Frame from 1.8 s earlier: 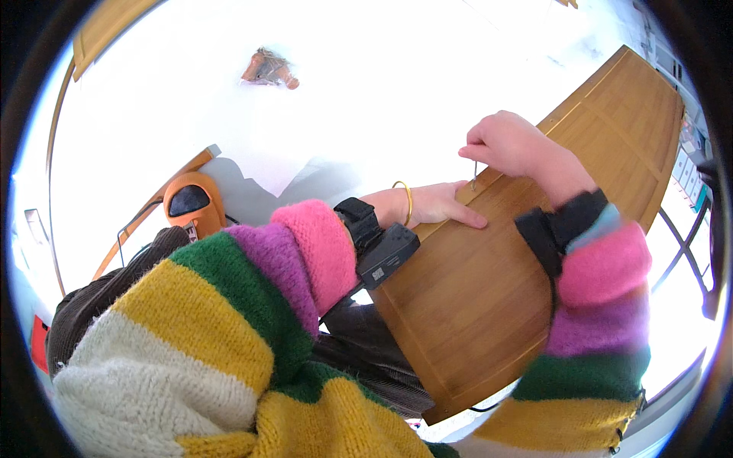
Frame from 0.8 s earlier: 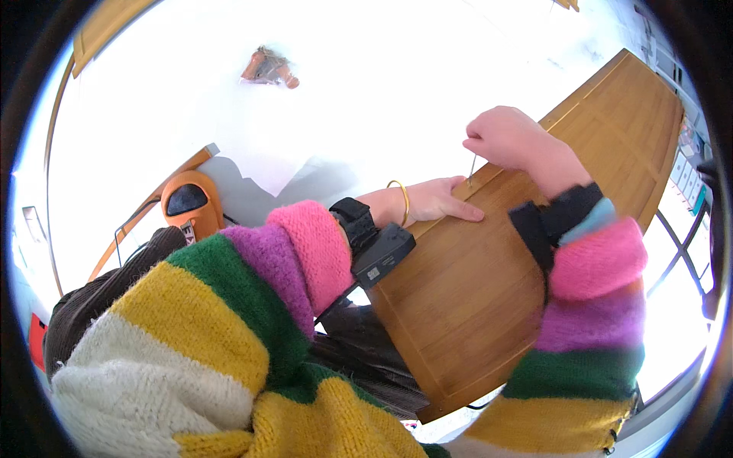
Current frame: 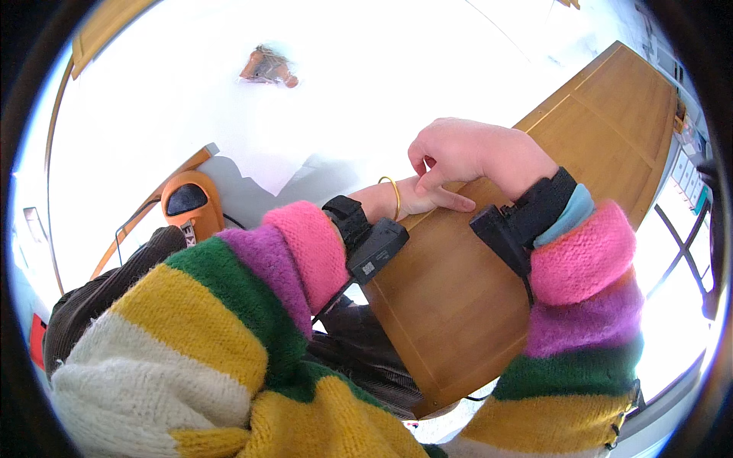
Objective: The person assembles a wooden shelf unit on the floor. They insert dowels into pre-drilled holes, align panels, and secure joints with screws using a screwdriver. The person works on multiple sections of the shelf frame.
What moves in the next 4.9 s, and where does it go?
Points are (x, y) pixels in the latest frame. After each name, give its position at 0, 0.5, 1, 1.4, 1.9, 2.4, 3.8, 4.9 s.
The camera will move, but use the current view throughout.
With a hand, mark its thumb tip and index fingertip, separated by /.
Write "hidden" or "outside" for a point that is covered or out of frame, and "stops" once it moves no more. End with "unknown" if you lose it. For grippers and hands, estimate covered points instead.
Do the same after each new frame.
small metal hex key: hidden hidden (476, 164) (470, 185) (456, 191) (442, 197) (488, 150) (498, 153)
left hand: (480, 212)/(483, 202) (478, 209)/(483, 197) (480, 213)/(473, 189) (477, 209)/(457, 174) (468, 213)/(478, 197) (473, 207)/(480, 194) (504, 211)/(495, 184) (507, 211)/(502, 187)
right hand: (421, 184)/(429, 171) (439, 171)/(445, 174) (494, 147)/(497, 150) (485, 203)/(499, 204) (424, 187)/(443, 173) (447, 186)/(463, 175) (502, 159)/(499, 143) (505, 162)/(507, 142)

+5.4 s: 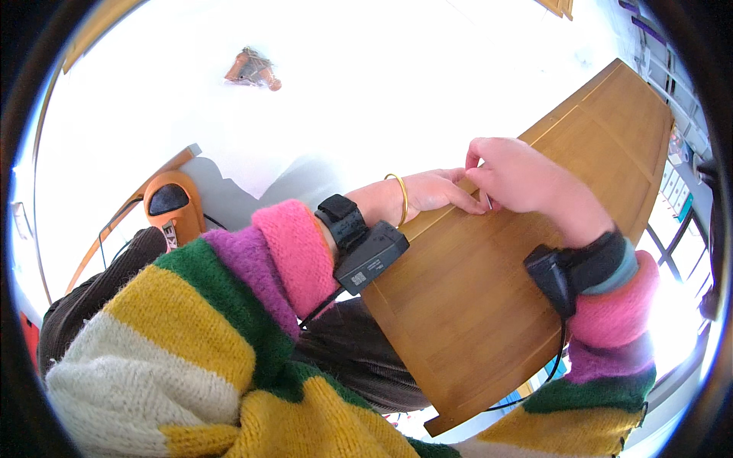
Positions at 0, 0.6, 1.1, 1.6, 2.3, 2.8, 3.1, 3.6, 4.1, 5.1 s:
small metal hex key: (487, 198) (482, 187) (453, 184) (466, 151) (481, 156) (487, 177) (490, 190) (482, 177) (484, 178) (492, 155)
left hand: (484, 210)/(489, 189) (485, 209)/(481, 181) (465, 201)/(481, 195) (470, 199)/(482, 224) (469, 205)/(470, 221) (470, 203)/(484, 200) (467, 211)/(478, 196) (464, 207)/(477, 194) (468, 205)/(480, 192) (481, 211)/(491, 190)
right hand: (477, 174)/(476, 169) (501, 188)/(496, 166) (463, 183)/(485, 159) (466, 148)/(472, 139) (489, 172)/(472, 149) (490, 160)/(505, 147) (481, 166)/(478, 167) (497, 194)/(474, 162) (499, 197)/(476, 169) (484, 147)/(474, 134)

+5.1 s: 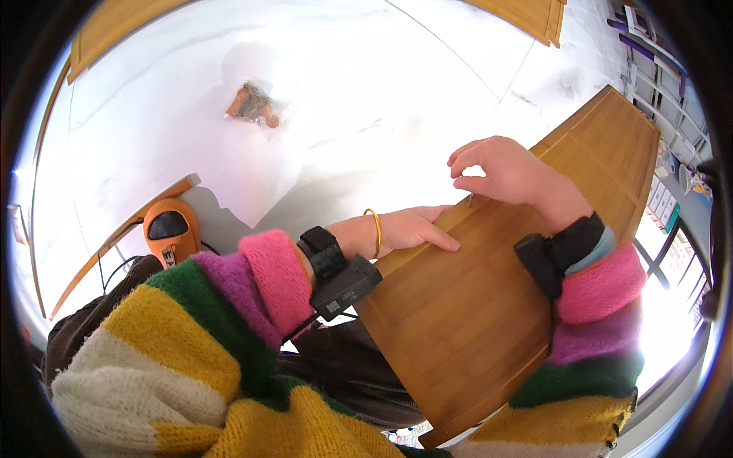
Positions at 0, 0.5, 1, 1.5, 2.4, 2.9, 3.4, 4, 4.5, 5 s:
small metal hex key: (473, 192) (469, 183) (463, 182) (457, 182) stops
left hand: (460, 246)/(471, 224) (457, 240)/(470, 221) (450, 222)/(461, 216) (450, 226)/(459, 206) stops
right hand: (465, 186)/(457, 172) (478, 190)/(480, 177) (420, 190)/(419, 185) (459, 174)/(459, 175) (460, 176)/(460, 175) (465, 179)/(462, 174) (463, 172)/(464, 169) stops

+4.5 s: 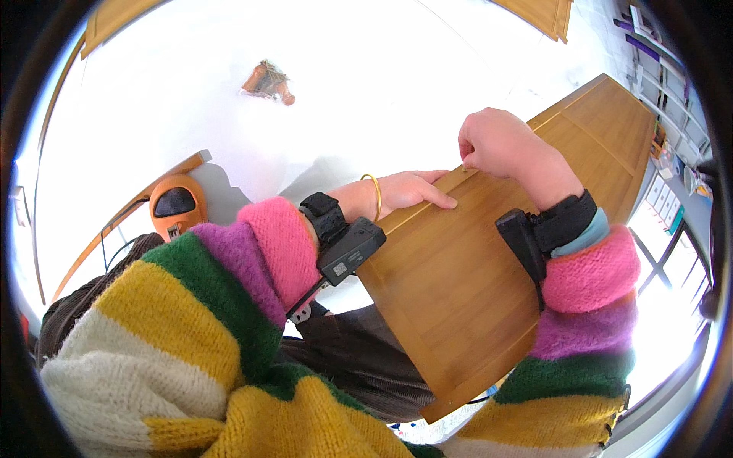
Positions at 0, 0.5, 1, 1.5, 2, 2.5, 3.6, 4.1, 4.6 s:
small metal hex key: (465, 166) (467, 160) (470, 155) (472, 149) (469, 159) (464, 162) (470, 168) (472, 172) (474, 177)
right hand: (472, 157)/(473, 154) (472, 161)/(473, 154) (470, 170)/(468, 166) (477, 139)/(477, 134) (477, 151)/(478, 150) (472, 156)/(474, 153) (487, 161)/(496, 150) (471, 167)/(469, 167) (483, 176)/(476, 161)

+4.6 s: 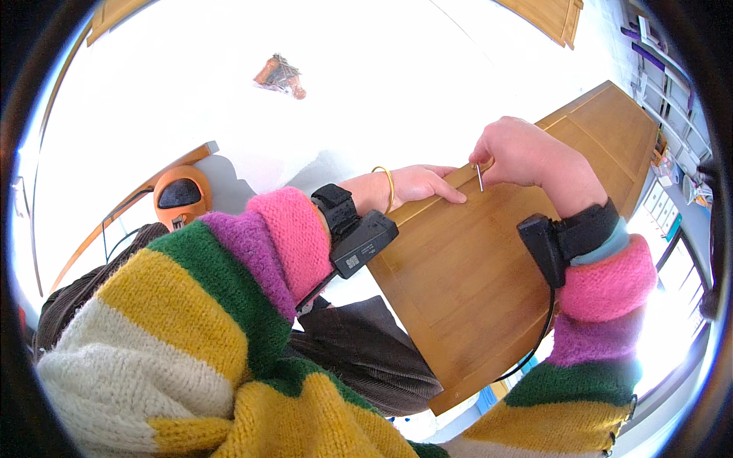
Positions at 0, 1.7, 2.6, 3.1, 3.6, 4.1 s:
small metal hex key: (480, 177) (494, 165) (497, 161) hidden hidden hidden
left hand: (466, 200)/(477, 187) (489, 218)/(493, 201) (492, 216)/(499, 203) (487, 214)/(493, 203) (482, 213)/(489, 196) (483, 212)/(490, 194)
right hand: (489, 177)/(483, 162) (479, 147)/(480, 144) (503, 173)/(493, 150) (499, 177)/(517, 163) (492, 171)/(507, 165) (500, 174)/(505, 166)

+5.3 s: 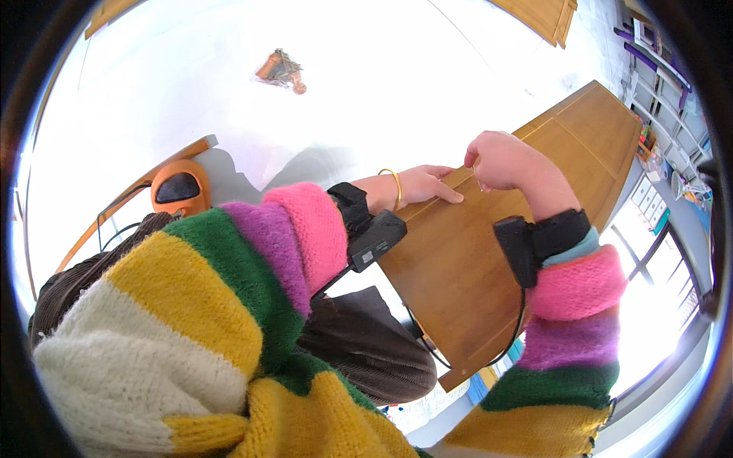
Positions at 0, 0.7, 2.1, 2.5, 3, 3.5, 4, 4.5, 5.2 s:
small metal hex key: (478, 183) (483, 177) (442, 164) (438, 159) (446, 159) (445, 160) (431, 126) (404, 109) hidden
left hand: (462, 199)/(468, 182) (468, 200)/(473, 187) (421, 184)/(426, 184) (414, 171)/(417, 172) (416, 163)/(427, 166) (436, 160)/(428, 172) (430, 133)/(412, 136) (398, 111)/(390, 117) outside
right hand: (483, 168)/(474, 166) (492, 178)/(494, 162) (445, 153)/(459, 155) (455, 153)/(462, 156) (454, 151)/(457, 158) (455, 142)/(454, 156) (445, 133)/(448, 150) (432, 145)/(439, 142) (520, 307)/(509, 275)

